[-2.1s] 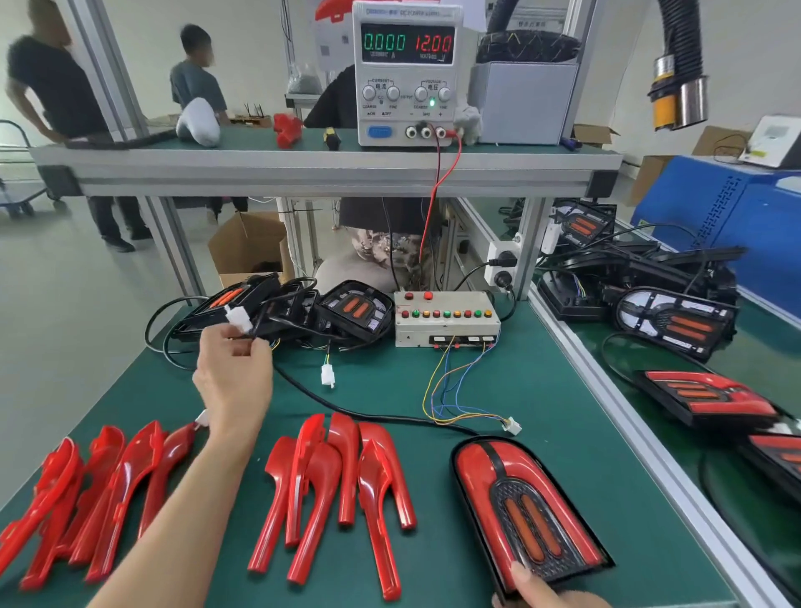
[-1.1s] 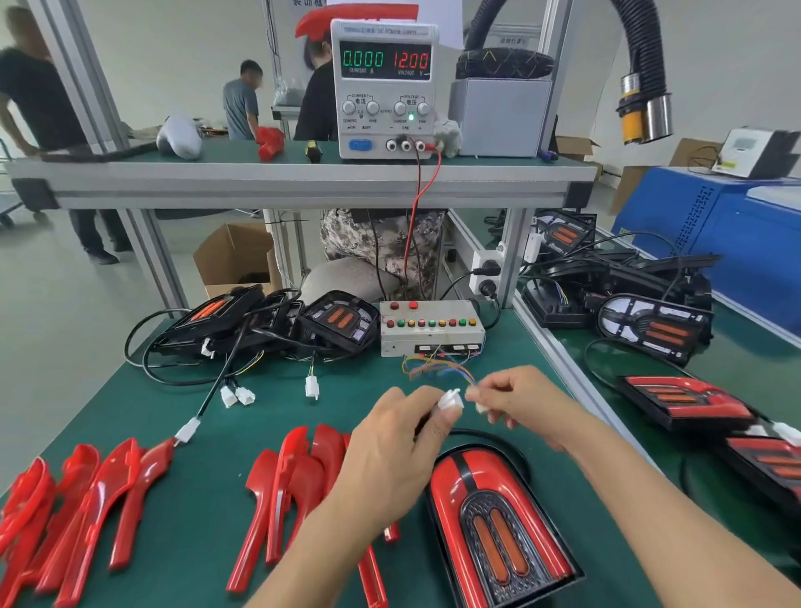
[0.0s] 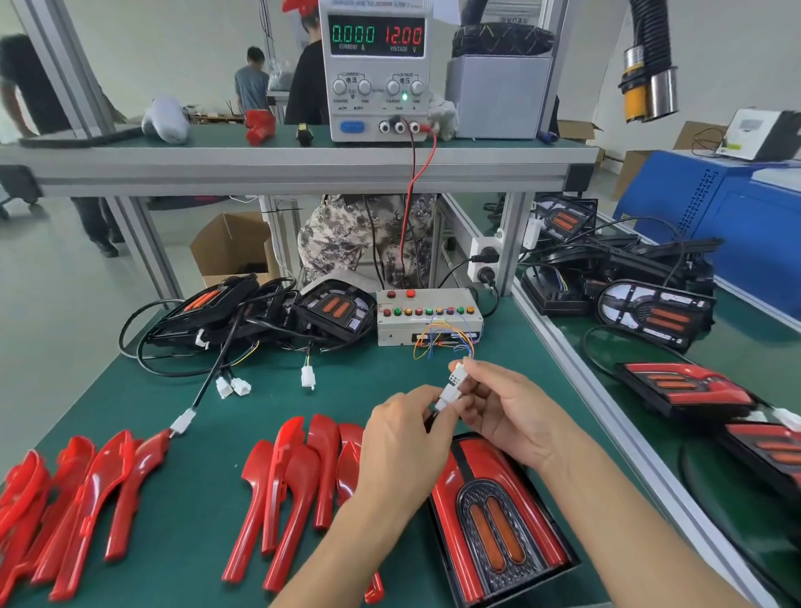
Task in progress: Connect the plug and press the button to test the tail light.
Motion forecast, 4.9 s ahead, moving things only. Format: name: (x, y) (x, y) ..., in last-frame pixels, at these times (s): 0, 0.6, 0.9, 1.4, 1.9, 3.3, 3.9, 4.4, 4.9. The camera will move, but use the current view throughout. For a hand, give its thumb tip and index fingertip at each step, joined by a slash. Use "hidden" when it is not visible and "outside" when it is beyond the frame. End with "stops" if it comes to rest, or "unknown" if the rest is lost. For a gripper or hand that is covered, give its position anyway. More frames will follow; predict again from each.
white plug on black cable: (448, 396) (450, 392) (450, 393) (449, 394) (453, 392) (517, 411) stops
test connector with coloured wires: (459, 375) (460, 379) (461, 380) (457, 381) (462, 380) (521, 400) stops
left hand: (459, 396)/(452, 414) (458, 394)/(450, 407) (456, 393)/(433, 419) (454, 392)/(434, 418) (459, 391)/(437, 411) (409, 338)/(405, 313) (408, 342)/(402, 316) (408, 340)/(405, 300) (408, 340)/(406, 300)
right hand: (462, 364)/(444, 368) (460, 374)/(445, 375) (461, 374)/(446, 376) (456, 378)/(441, 380) (460, 374)/(442, 381) (521, 398)/(514, 415) stops

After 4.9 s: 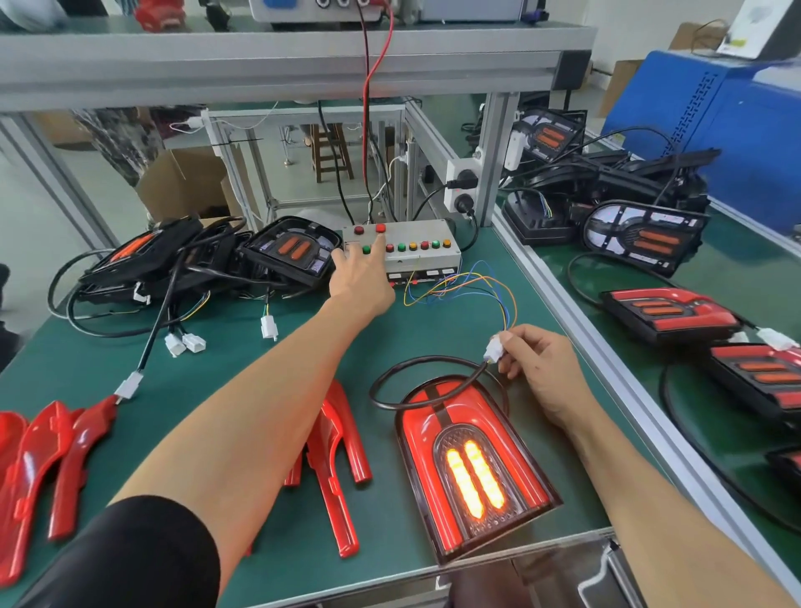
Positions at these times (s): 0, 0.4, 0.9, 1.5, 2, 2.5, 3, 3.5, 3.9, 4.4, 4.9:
left hand: (379, 280)/(375, 235) (377, 282)/(376, 242) (373, 288)/(374, 250) (370, 277)/(372, 247) (373, 277)/(372, 246) (370, 276)/(372, 248) (399, 272)/(396, 254) (413, 279)/(432, 238) (412, 277)/(428, 245) stops

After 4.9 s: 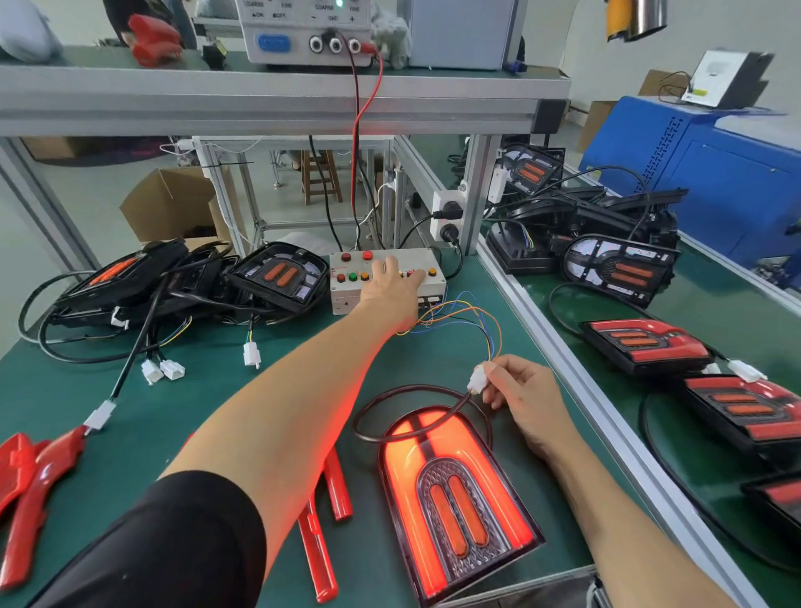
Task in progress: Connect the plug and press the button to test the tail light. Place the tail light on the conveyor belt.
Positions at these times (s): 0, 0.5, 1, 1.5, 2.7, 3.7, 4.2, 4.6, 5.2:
red and black tail light: (457, 501) (457, 501) (457, 501) (457, 501) (457, 501) hidden hidden hidden outside
white plug on black cable: (477, 380) (477, 380) (475, 381) (444, 361) (378, 341) hidden hidden (644, 345) (777, 232)
test connector with coloured wires: (482, 369) (482, 369) (481, 369) (451, 347) (449, 385) stops
left hand: (394, 306)/(414, 273) (393, 309)/(416, 274) (417, 285)/(408, 298) (459, 371)/(428, 376) (389, 346)/(382, 370) unknown
right hand: (483, 365)/(478, 386) (483, 365)/(478, 386) (483, 366)/(479, 388) (448, 343)/(442, 361) (501, 380)/(497, 405) unknown

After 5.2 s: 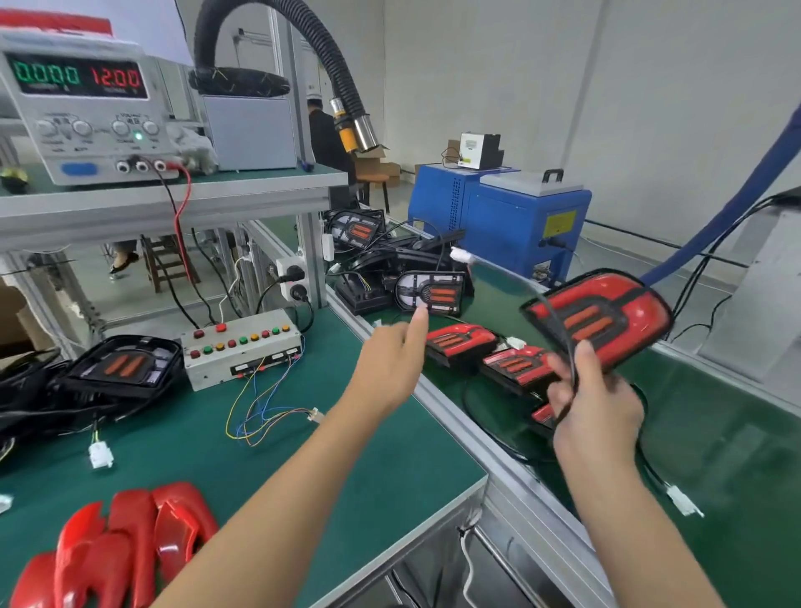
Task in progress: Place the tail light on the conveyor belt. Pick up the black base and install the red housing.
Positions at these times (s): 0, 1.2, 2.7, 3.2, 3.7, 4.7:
red and black tail light: (598, 321) (530, 345) hidden hidden hidden hidden
black tail light base: (124, 367) (124, 367) (119, 368) (89, 362) (51, 355) (245, 355)
left hand: (422, 305)/(412, 354) (421, 427)/(445, 438) (65, 352)/(59, 380) unknown
right hand: (578, 346)/(575, 355) (514, 331)/(525, 363) (255, 533)/(248, 521) unknown

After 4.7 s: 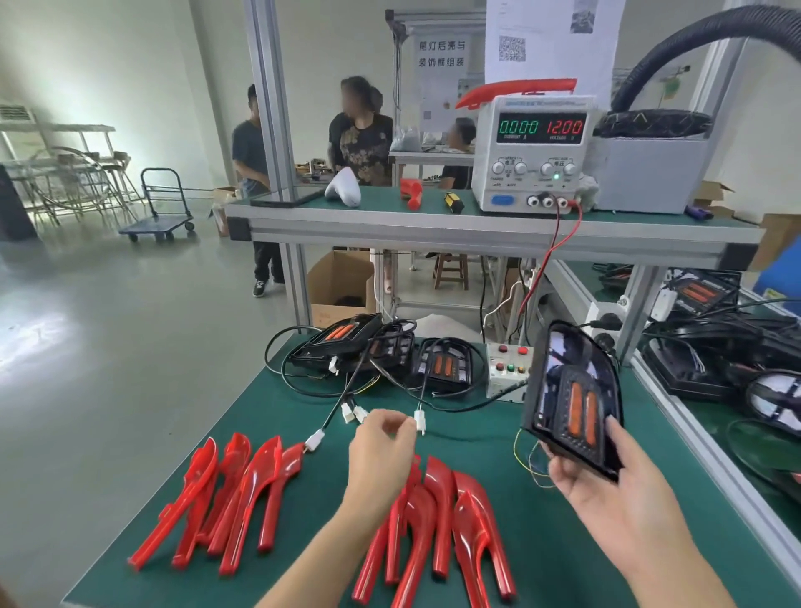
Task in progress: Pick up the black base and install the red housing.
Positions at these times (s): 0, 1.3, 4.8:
black tail light base: (576, 399) (603, 437) hidden
left hand: (408, 419)/(406, 421) (379, 416)/(385, 427) unknown
right hand: (595, 421)/(557, 409) (636, 459)/(592, 444) unknown

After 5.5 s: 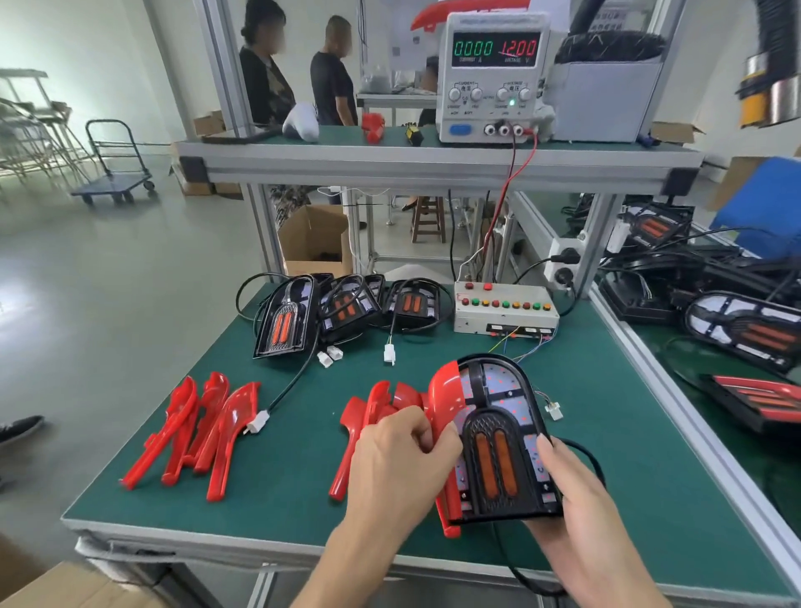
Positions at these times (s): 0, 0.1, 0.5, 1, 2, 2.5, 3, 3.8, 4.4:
black tail light base: (498, 439) (497, 442) (494, 444) (496, 447) (488, 452) (490, 442) (496, 434) (500, 414) (502, 424)
red curved housing piece: (443, 429) (442, 429) (450, 428) (448, 432) (446, 433) (446, 432) (455, 431) (463, 410) (462, 429)
left hand: (454, 427)/(418, 457) (454, 423)/(418, 454) (459, 431)/(425, 463) (473, 438)/(422, 462) (456, 439)/(422, 457) (471, 434)/(423, 398) (490, 440)/(482, 404) (495, 420)/(485, 408) (442, 383)/(458, 389)
right hand: (535, 438)/(501, 429) (533, 442)/(499, 430) (536, 445)/(499, 435) (540, 444)/(500, 438) (526, 452)/(491, 442) (533, 438)/(489, 427) (535, 412)/(497, 408) (490, 460)/(482, 463) (500, 479)/(487, 472)

